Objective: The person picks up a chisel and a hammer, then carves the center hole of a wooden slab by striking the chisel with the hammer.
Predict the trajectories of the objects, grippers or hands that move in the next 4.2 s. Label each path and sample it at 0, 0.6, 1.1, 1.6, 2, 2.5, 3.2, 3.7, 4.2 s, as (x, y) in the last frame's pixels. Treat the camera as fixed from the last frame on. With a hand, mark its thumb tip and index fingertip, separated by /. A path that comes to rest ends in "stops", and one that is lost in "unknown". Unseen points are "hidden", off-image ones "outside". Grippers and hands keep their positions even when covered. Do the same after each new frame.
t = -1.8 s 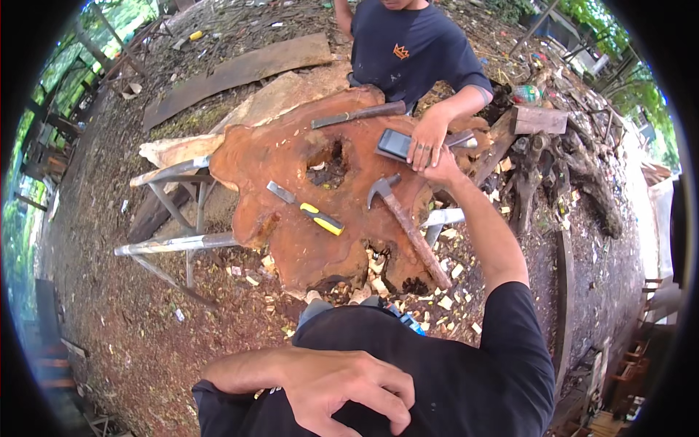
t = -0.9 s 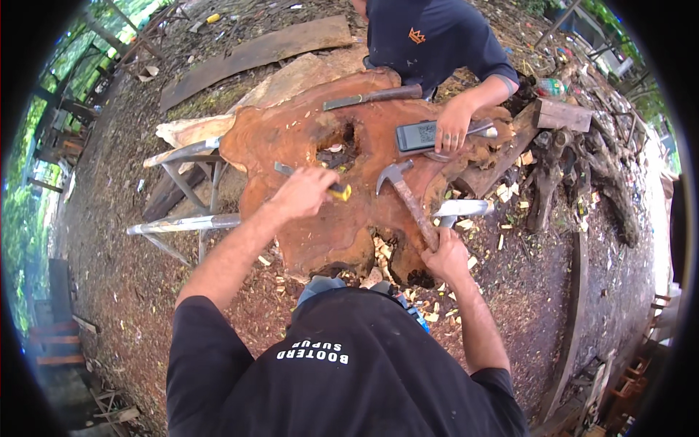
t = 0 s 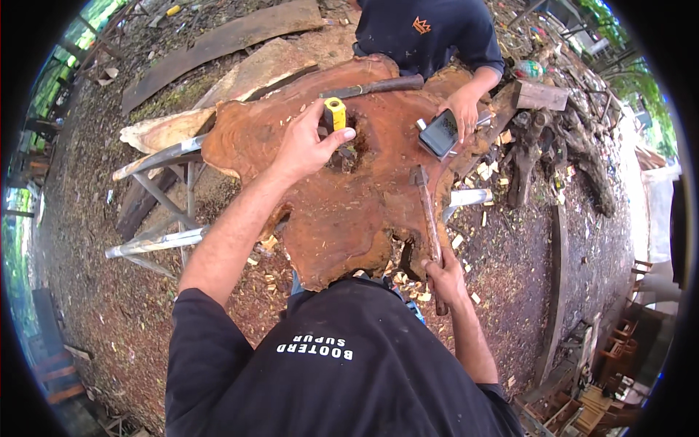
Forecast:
yellow and black handled chisel: (339, 122) (346, 128) (347, 141) (345, 141) (343, 142) (344, 141) (340, 145) (338, 149) (339, 152)
wooden-handled claw hammer: (430, 224) (429, 190) (399, 159) (392, 156) (391, 159) (386, 154) (380, 165) (380, 157) (381, 166)
left hand: (352, 129)/(336, 106) (360, 140)/(340, 122) (361, 154)/(343, 141) (358, 156)/(341, 139) (357, 158)/(340, 144) (357, 157)/(341, 137) (353, 159)/(336, 144) (351, 162)/(332, 149) (350, 165)/(334, 152)
right hand: (426, 257)/(430, 249) (419, 248)/(434, 231) (419, 226)/(438, 200) (409, 236)/(430, 215) (407, 231)/(430, 215) (404, 228)/(427, 214) (402, 221)/(424, 206) (399, 225)/(422, 211) (394, 227)/(416, 216)

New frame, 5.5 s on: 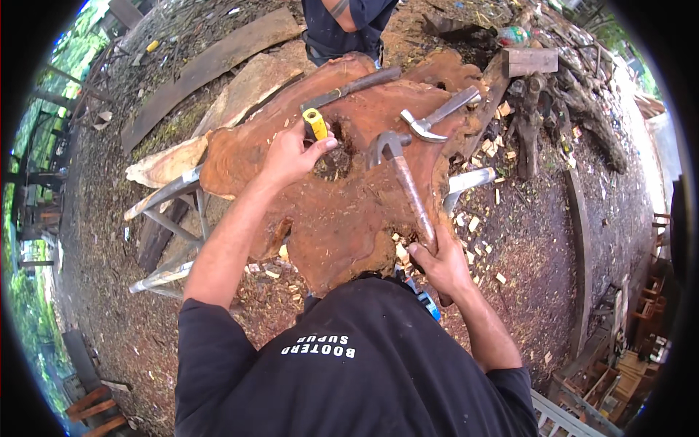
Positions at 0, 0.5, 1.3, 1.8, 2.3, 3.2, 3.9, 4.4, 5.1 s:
yellow and black handled chisel: (320, 131) (311, 147) (308, 150) (307, 157) (308, 161) (295, 135) (291, 147) (297, 150) (292, 154)
wooden-handled claw hammer: (413, 201) (422, 199) (347, 157) (338, 170) (340, 172) (377, 155) (398, 165) (381, 155) (313, 144)
left hand: (333, 136)/(322, 127) (323, 155)/(316, 142) (320, 159)/(316, 148) (319, 158)/(314, 143) (320, 161)/(315, 147) (311, 139)/(308, 127) (304, 157)/(304, 145) (307, 163)/(310, 150) (301, 163)/(301, 151)
right hand: (413, 242)/(430, 239) (420, 241)/(434, 240) (384, 221)/(407, 201) (380, 221)/(400, 202) (378, 219)/(398, 201) (395, 211)/(418, 194) (410, 220)/(427, 206) (400, 220)/(420, 199) (361, 225)/(385, 193)

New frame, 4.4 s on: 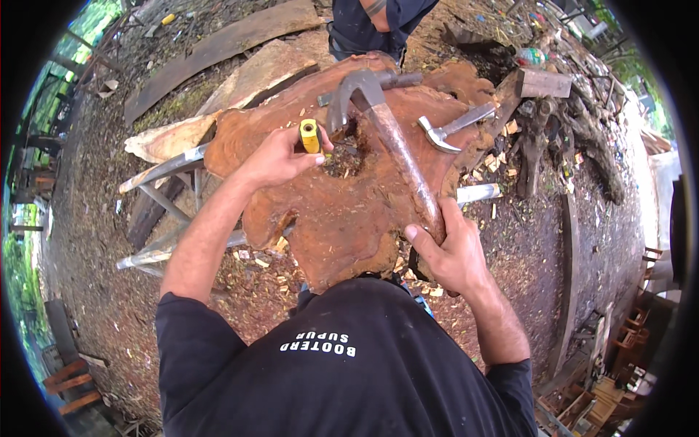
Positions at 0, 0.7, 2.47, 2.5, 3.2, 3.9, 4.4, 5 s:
wooden-handled claw hammer: (401, 158) (341, 138) (415, 163) (414, 163) (410, 166) (405, 162) (383, 136) (338, 127)
left hand: (321, 156)/(325, 142) (314, 155)/(315, 142) (308, 144)/(311, 128) (308, 145)/(310, 129) (300, 151)/(311, 139) (296, 149)/(311, 137) (308, 145)/(316, 131) (315, 147)/(319, 137)
right hand: (413, 225)/(433, 207) (381, 227)/(408, 198) (417, 214)/(431, 203) (417, 215)/(431, 204) (411, 220)/(425, 212) (409, 220)/(423, 211) (402, 217)/(424, 189) (368, 212)/(397, 187)

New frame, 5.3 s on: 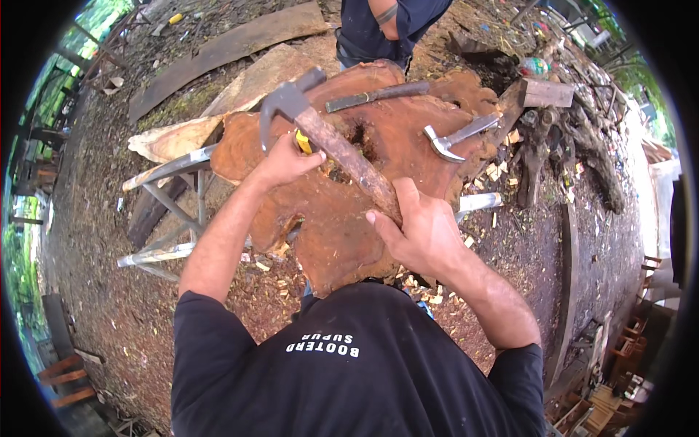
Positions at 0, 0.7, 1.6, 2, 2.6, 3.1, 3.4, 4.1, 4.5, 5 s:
yellow and black handled chisel: (306, 144) (303, 134) (308, 127) (300, 124) (304, 125) (310, 136) (308, 124) (306, 104) (313, 104) (319, 100)
wooden-handled claw hammer: (347, 156) (383, 156) (413, 166) (356, 128) (346, 146) (351, 157) (383, 156) (435, 198) (434, 201) (395, 104)
left hand: (325, 154)/(327, 143) (320, 138)/(317, 132) (309, 139)/(319, 127) (328, 121)/(317, 120) (336, 123)/(328, 120) (337, 136)/(333, 127) (330, 109)/(320, 113) (325, 96)/(317, 86) (328, 99)/(323, 91) (339, 94)/(329, 95)
right hand: (379, 212)/(402, 190) (399, 214)/(420, 204) (415, 217)/(430, 212) (380, 199)/(407, 169) (370, 185)/(392, 173) (372, 194)/(393, 185) (394, 202)/(413, 197) (432, 239)/(440, 234) (431, 242)/(438, 237) (412, 173)/(437, 158)

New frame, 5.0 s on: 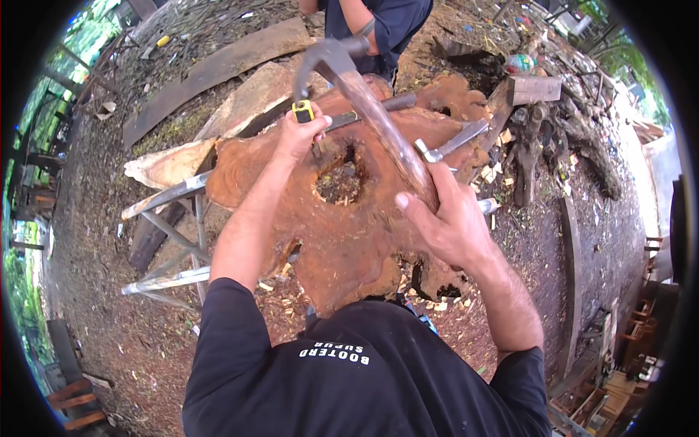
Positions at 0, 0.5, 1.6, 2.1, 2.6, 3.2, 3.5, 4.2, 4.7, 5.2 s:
yellow and black handled chisel: (309, 122) (306, 120) (310, 110) (312, 113) (334, 107) (335, 106) (331, 107) (337, 116) (333, 117) (338, 128)
wooden-handled claw hammer: (382, 126) (344, 107) (431, 130) (446, 154) (443, 152) (378, 109) (368, 107) (378, 116) (375, 110) (371, 118)
left hand: (328, 115)/(319, 117) (324, 113)/(318, 114) (330, 95)/(321, 98) (333, 98)/(325, 106) (355, 100)/(345, 104) (356, 100)/(347, 108) (352, 101)/(347, 107) (359, 116)/(351, 111) (355, 120)/(345, 113) (361, 130)/(350, 121)
right hand: (404, 193)/(428, 176) (369, 163)/(396, 150) (428, 183)/(437, 182) (441, 200)/(445, 206) (440, 203)/(446, 207) (393, 147)/(419, 141) (385, 144)/(410, 139) (390, 156)/(412, 153) (386, 157)/(409, 154) (382, 164)/(403, 160)

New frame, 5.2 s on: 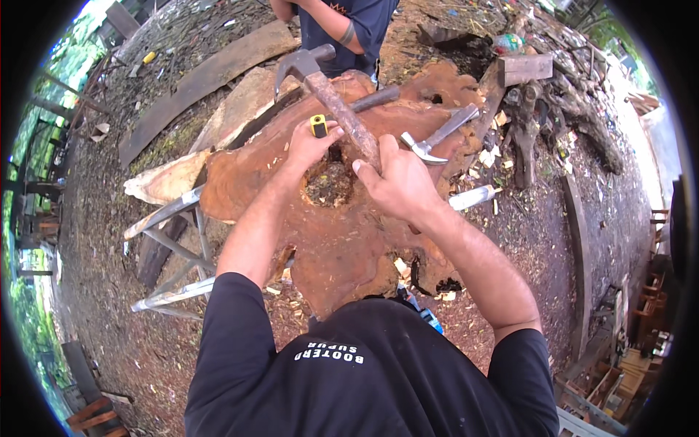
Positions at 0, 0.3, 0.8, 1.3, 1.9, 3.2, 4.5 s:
yellow and black handled chisel: (320, 130) (326, 140) (305, 97) (318, 97) (324, 101) (324, 103) (314, 115)
wooden-handled claw hammer: (345, 118) (361, 148) (415, 150) (423, 161) (354, 113) (347, 86) (339, 98)
left hand: (342, 129)/(332, 121) (345, 139)/(332, 130) (330, 80)/(325, 81) (342, 89)/(334, 92) (348, 98)/(345, 89) (345, 104)/(343, 98) (332, 115)/(332, 110)
right hand: (361, 164)/(384, 156) (376, 185)/(397, 180) (415, 187)/(422, 182) (423, 194)/(425, 186) (374, 152)/(398, 142) (366, 140)/(393, 136) (353, 144)/(382, 138)

